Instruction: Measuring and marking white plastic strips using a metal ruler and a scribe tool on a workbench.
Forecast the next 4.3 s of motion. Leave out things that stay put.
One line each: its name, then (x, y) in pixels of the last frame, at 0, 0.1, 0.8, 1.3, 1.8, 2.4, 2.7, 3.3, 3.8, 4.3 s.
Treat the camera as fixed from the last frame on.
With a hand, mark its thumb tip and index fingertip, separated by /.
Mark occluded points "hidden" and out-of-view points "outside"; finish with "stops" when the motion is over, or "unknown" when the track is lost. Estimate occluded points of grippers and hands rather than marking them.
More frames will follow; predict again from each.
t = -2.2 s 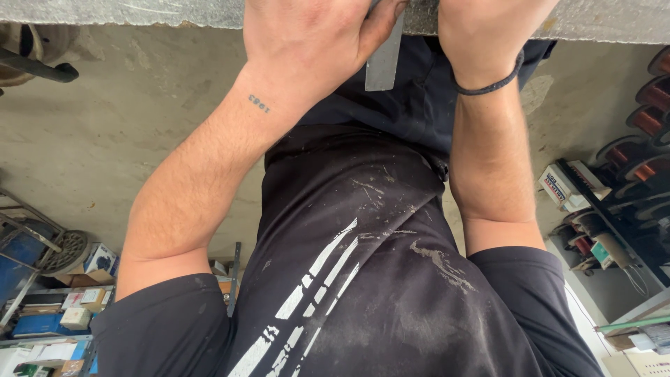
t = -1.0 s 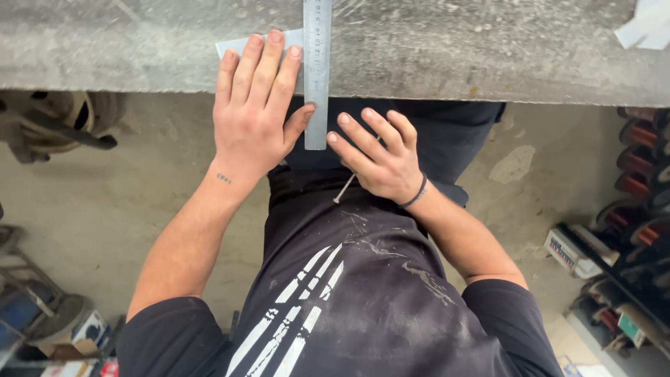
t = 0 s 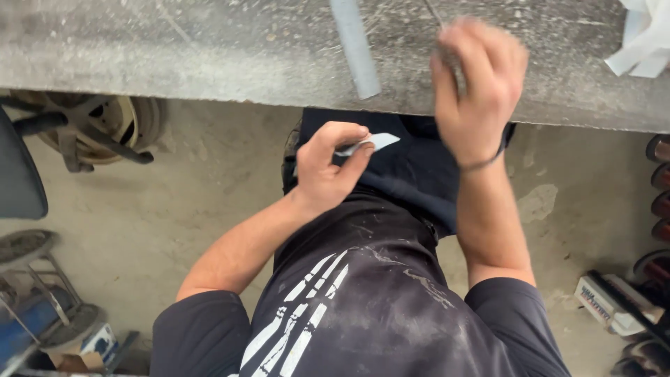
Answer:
thin metal scribe: (432, 13) (443, 47) stops
white plastic strip: (368, 143) (390, 142) (429, 173) (421, 167) (426, 166) (425, 169) (427, 158) (419, 153) (407, 171) (420, 162)
left hand: (370, 145)/(360, 131) (391, 146)/(379, 123) (422, 175)/(431, 153) (416, 166)/(416, 153) (419, 164)/(428, 156) (426, 162)/(419, 155) (420, 161)/(417, 152) (423, 167)/(433, 137) (414, 142)/(411, 149) (427, 140)/(417, 151)
right hand: (438, 60)/(444, 42) (444, 109)/(447, 96) (433, 168)/(446, 156) (423, 165)/(436, 156) (425, 159)/(440, 159) (413, 180)/(436, 173) (452, 163)/(471, 135) (426, 145)/(433, 150) (418, 147)/(424, 157) (429, 156)/(434, 162)

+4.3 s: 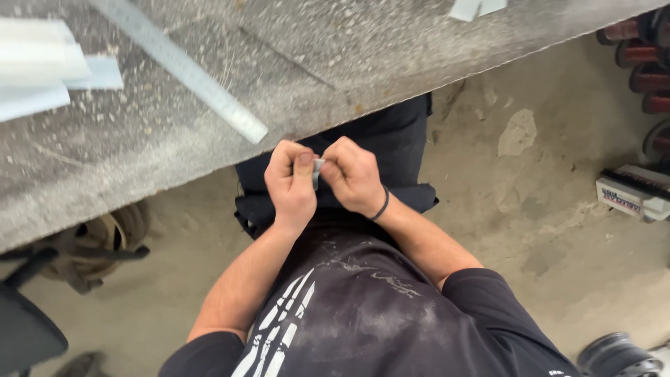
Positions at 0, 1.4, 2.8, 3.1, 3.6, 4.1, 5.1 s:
metal ruler: (167, 54) (167, 54) (215, 86) (199, 74) (216, 72) (233, 75) (234, 107)
thin metal scribe: (288, 58) (288, 58) (288, 58) (288, 58) (288, 58) (274, 54) (318, 16)
white plastic strip: hidden (34, 156) (174, 117) (172, 126) (173, 127) (187, 124) (166, 120)
left hand: (310, 151)/(311, 162) (82, 175)/(3, 159) (237, 142)/(196, 105) (230, 138)/(191, 117) (245, 139)/(197, 112) (254, 138)/(214, 113) (236, 134)/(192, 106)
right hand: (320, 162)/(329, 164) (430, 33)/(446, 11) (269, 183)/(261, 181) (262, 192)/(249, 186) (296, 116)/(284, 86) (315, 76)/(322, 67) (274, 43)/(274, 61)

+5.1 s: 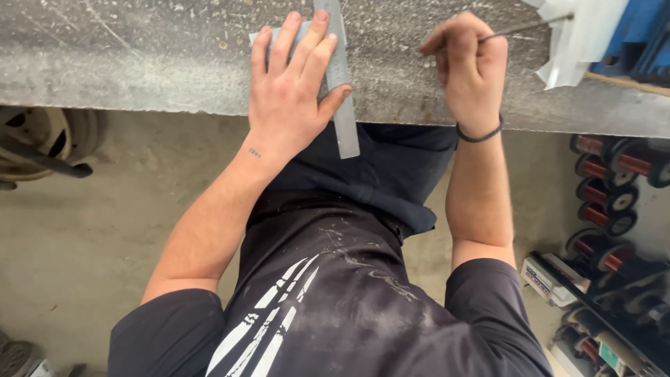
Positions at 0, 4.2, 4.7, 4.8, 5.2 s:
metal ruler: (337, 65) hidden (383, 68) hidden hidden
thin metal scribe: (500, 34) hidden (396, 132) (402, 104) hidden
white plastic strip: (291, 37) hidden (296, 67) (284, 82) (291, 119)

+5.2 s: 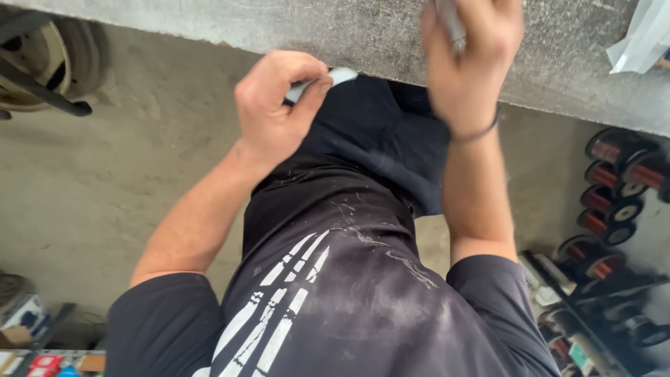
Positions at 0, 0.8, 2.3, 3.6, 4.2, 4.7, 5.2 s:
white plastic strip: (322, 83) (393, 137) (378, 150) (409, 145) (423, 174) outside hidden
left hand: (333, 81)/(323, 73) (389, 134)/(398, 109) (384, 132)/(386, 124) (401, 132)/(391, 133) (427, 136)/(411, 140) (389, 66)/(400, 40) outside

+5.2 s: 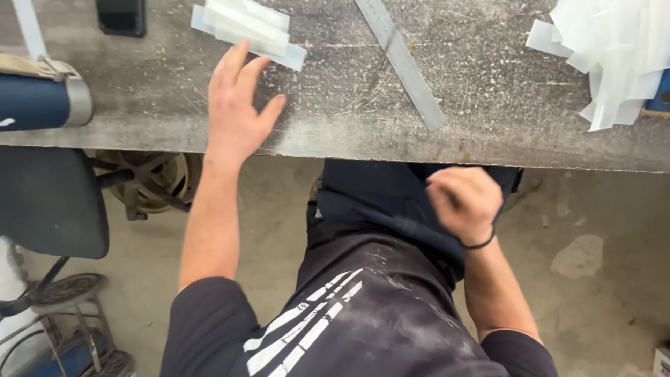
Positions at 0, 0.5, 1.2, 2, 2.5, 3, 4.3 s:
metal ruler: (397, 52) (388, 54) (412, 89) (384, 111) (388, 122) (392, 131) (386, 134)
white plastic strip: hidden (251, 77) (369, 109) (367, 112) (365, 107) (362, 111) (357, 122)
left hand: (279, 97)/(264, 60) (292, 120)/(272, 86) (386, 159)/(383, 121) (391, 150)/(388, 118) (392, 149)/(392, 113) (392, 145)/(386, 115) (388, 143)/(385, 113)
right hand: (438, 177)/(440, 175) (390, 153)/(409, 110) (426, 168)/(424, 154) (415, 107)/(413, 87) unknown

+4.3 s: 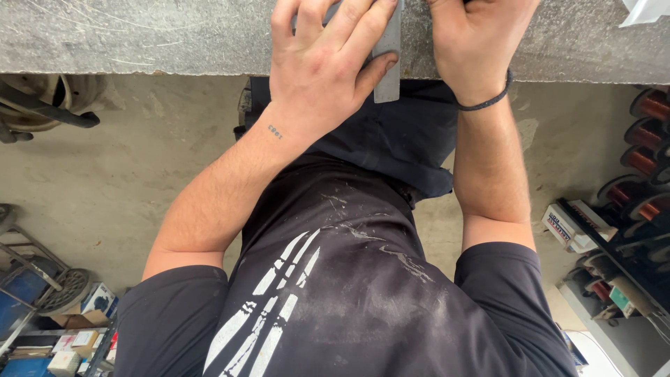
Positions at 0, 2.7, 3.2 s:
left hand: (383, 56)/outside (388, 52)/(392, 1) (388, 52)/(389, 17)

